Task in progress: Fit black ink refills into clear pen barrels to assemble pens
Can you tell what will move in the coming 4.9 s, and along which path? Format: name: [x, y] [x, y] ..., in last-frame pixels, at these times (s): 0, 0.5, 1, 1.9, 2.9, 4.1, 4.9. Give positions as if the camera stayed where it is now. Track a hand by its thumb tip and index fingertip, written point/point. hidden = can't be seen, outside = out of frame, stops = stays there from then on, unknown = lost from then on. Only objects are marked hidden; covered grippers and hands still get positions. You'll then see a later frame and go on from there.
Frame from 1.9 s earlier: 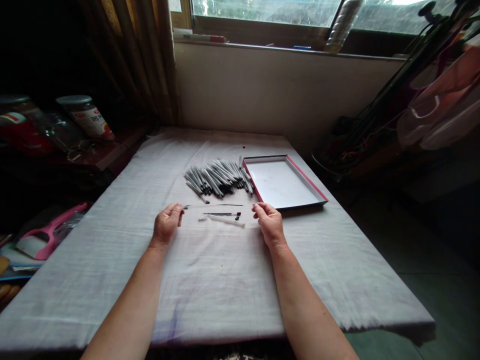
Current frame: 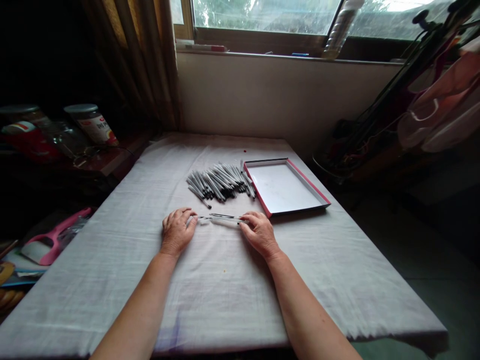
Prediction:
clear pen barrel: [199, 197] [202, 200] [202, 200] [229, 224] [227, 221] [229, 229] [234, 216]
left hand: [194, 218]/[196, 216] [201, 202]/[206, 201] [202, 203]/[208, 202] [221, 228]/[222, 223] [213, 225]/[212, 222] [215, 230]/[216, 228] [213, 231]/[213, 231]
right hand: [242, 223]/[239, 220] [244, 220]/[240, 221] [247, 217]/[242, 217] [232, 224]/[229, 225] [246, 213]/[245, 215] [251, 220]/[249, 216] [248, 221]/[244, 223]

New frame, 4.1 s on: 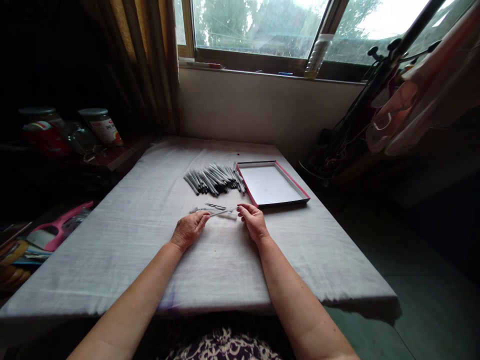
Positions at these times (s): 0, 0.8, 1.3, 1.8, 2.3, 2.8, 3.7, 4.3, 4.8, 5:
clear pen barrel: [219, 213] [219, 213] [217, 214] [217, 214] [214, 212] [216, 208] [207, 211] [215, 212] [213, 212] [189, 210]
black ink refill: hidden hidden hidden hidden hidden hidden hidden hidden [230, 209] [237, 197]
left hand: [208, 216]/[209, 216] [206, 217]/[206, 218] [205, 217]/[206, 217] [208, 218]/[207, 216] [206, 216]/[207, 216] [205, 214]/[208, 216] [200, 213]/[200, 214] [207, 217]/[207, 217] [201, 215]/[202, 218] [185, 213]/[184, 213]
right hand: [239, 206]/[237, 205] [237, 208]/[233, 211] [234, 211]/[232, 213] [235, 210]/[234, 209] [237, 213]/[233, 209] [242, 212]/[238, 212] [242, 213]/[239, 210] [235, 206]/[232, 204] [244, 202]/[242, 206] [250, 203]/[250, 206]

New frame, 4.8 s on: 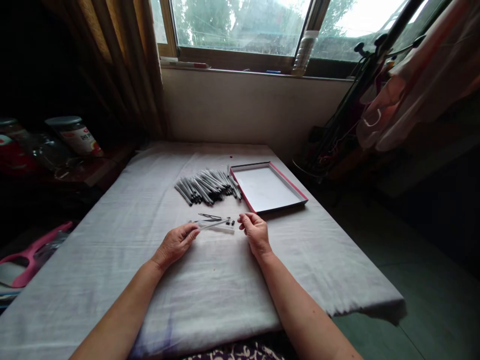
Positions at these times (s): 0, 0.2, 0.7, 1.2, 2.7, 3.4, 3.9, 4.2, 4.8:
clear pen barrel: [209, 226] [182, 225] [213, 227] [216, 232] [213, 226] [213, 226] hidden hidden hidden
black ink refill: [227, 221] [234, 207] [217, 220] [215, 222] [212, 220] hidden hidden hidden hidden
clear pen barrel: hidden hidden [182, 195] [182, 195] [182, 195] [182, 196] [196, 215] [220, 233] [217, 229]
left hand: [196, 231]/[197, 233] [178, 230]/[177, 229] [199, 232]/[199, 229] [205, 237]/[206, 232] [184, 208]/[188, 206] [186, 200]/[187, 203] [196, 218]/[198, 215] [215, 236]/[215, 232] [208, 235]/[206, 232]
right hand: [241, 213]/[240, 217] [248, 213]/[248, 215] [231, 223]/[230, 220] [229, 219]/[230, 233] [232, 230]/[229, 226] [227, 232]/[225, 226] [230, 225]/[226, 225] [225, 230]/[222, 236] [228, 227]/[228, 228]

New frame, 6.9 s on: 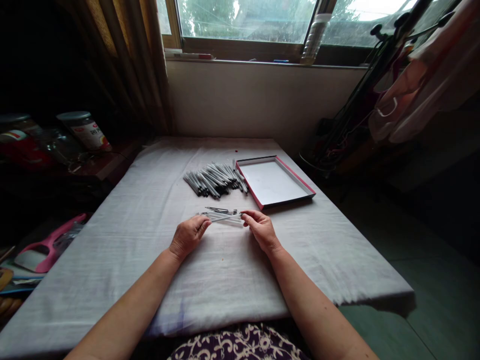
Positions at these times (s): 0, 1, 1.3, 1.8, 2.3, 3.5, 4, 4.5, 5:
clear pen barrel: [223, 218] [219, 217] [219, 218] [220, 219] [196, 215] [224, 217] stops
black ink refill: hidden hidden hidden [237, 215] [231, 212] [227, 211] [221, 211] [223, 210] hidden
left hand: [209, 222]/[211, 223] [207, 220]/[206, 229] [207, 221]/[206, 229] [205, 223]/[204, 228] [190, 216]/[188, 218] [190, 211]/[190, 220] [202, 215]/[202, 212] [208, 187]/[213, 189] [209, 185]/[210, 189]

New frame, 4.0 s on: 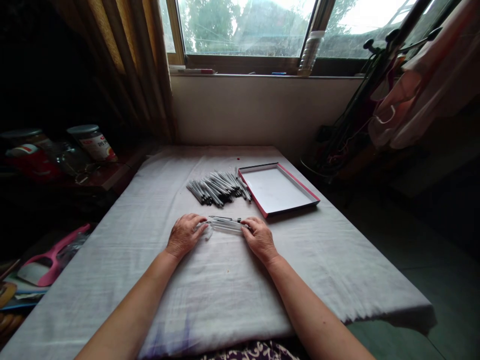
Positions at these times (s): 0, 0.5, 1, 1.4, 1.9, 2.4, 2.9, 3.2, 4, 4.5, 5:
clear pen barrel: hidden [213, 197] [213, 197] [216, 202] [229, 230] [228, 232] [227, 229] stops
left hand: [207, 224]/[206, 221] [212, 195]/[217, 198] [213, 193]/[214, 197] [217, 203]/[220, 205] [218, 233]/[222, 228] [221, 236]/[223, 232] [220, 237]/[218, 235] [218, 235]/[216, 233] [212, 232]/[212, 228] [212, 232]/[212, 227] [211, 231]/[211, 235]
right hand: [243, 227]/[239, 223] [247, 225]/[242, 225] [247, 225]/[242, 225] [247, 224]/[243, 222] [238, 230]/[235, 234] [238, 231]/[234, 231] [238, 232]/[234, 228] [241, 227]/[238, 225] [245, 224]/[242, 222] stops

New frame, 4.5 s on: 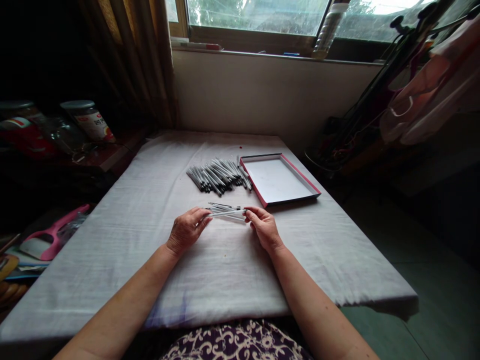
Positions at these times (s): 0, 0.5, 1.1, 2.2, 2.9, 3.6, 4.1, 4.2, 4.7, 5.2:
clear pen barrel: [225, 213] [223, 214] [224, 212] [222, 213] [194, 207] [223, 218] [224, 220] [224, 220] [227, 218] hidden
black ink refill: hidden hidden hidden [240, 207] [235, 206] [230, 211] [228, 213] [229, 213] [236, 205] [218, 206]
left hand: [211, 217]/[211, 213] [210, 217]/[209, 220] [211, 217]/[211, 217] [209, 218]/[208, 224] [189, 210]/[186, 211] [211, 222]/[212, 220] [210, 221]/[210, 219] [210, 222]/[209, 223] [194, 206]/[191, 213] [198, 213]/[197, 209]
right hand: [245, 211]/[244, 209] [246, 211]/[244, 208] [248, 209]/[247, 207] [250, 210]/[246, 207] [256, 206]/[254, 206] [245, 212]/[248, 227] [238, 220]/[240, 231] [237, 221]/[240, 231] [248, 209]/[246, 211] [218, 213]/[221, 213]

